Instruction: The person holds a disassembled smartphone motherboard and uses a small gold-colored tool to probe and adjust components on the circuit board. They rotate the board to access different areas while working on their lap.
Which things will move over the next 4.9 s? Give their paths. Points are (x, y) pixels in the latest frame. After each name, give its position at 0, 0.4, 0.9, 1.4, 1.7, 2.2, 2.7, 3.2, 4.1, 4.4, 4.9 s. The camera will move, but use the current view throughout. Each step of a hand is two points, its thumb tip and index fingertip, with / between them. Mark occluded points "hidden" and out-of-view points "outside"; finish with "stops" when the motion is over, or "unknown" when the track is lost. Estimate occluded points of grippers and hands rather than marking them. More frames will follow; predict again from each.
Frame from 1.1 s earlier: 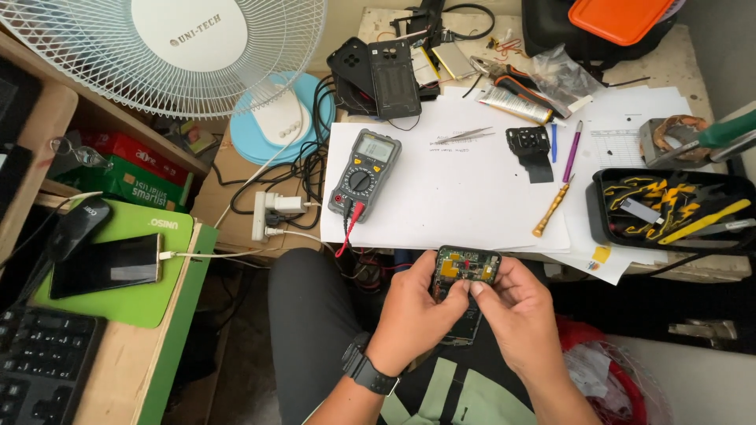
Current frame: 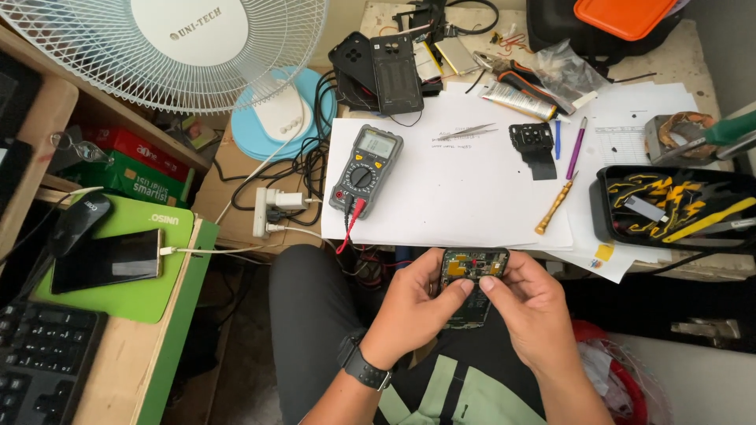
opened smartphone with exposed circuit board: (470, 290) (469, 290) (466, 293) (461, 295) (460, 296) (459, 295) (457, 296) (456, 302) (454, 304) (457, 308) (459, 310)
left hand: (466, 281)/(460, 282) (465, 279)/(463, 280) (464, 276)/(469, 262) (461, 280)/(466, 268) (459, 278)/(465, 265) (457, 281)/(463, 265) (458, 281)/(467, 264) (456, 280)/(466, 266) (455, 282)/(461, 275) (459, 286)/(464, 276) (458, 286)/(455, 287)
right hand: (483, 279)/(481, 261) (483, 279)/(480, 261) (480, 277)/(477, 258) (474, 277)/(471, 264) (475, 280)/(470, 260) (472, 281)/(468, 265) (470, 282)/(466, 268) (475, 277)/(463, 267) (478, 271)/(468, 258) (481, 269)/(473, 267) (482, 269)/(480, 281)

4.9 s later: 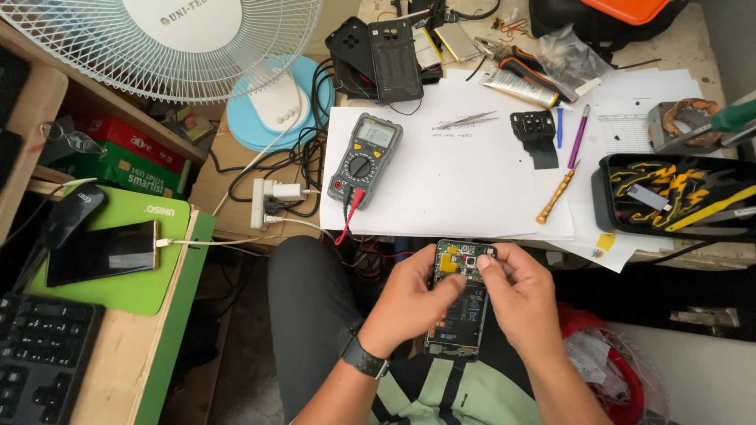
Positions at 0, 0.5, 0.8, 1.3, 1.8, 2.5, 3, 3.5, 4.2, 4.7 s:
left hand: (459, 275)/(456, 276) (448, 261)/(425, 284) (452, 265)/(431, 287) (455, 268)/(436, 286) (457, 272)/(429, 287) (454, 274)/(428, 287) (447, 262)/(427, 284) (443, 266)/(443, 289) (445, 261)/(444, 275) (449, 266)/(448, 278)
right hand: (483, 258)/(481, 270) (477, 264)/(479, 242) (476, 265)/(483, 243) (477, 265)/(484, 244) (473, 266)/(481, 249) (469, 265)/(477, 253) (470, 264)/(476, 252) (470, 262)/(478, 250) (478, 264)/(469, 239) (470, 273)/(470, 240)

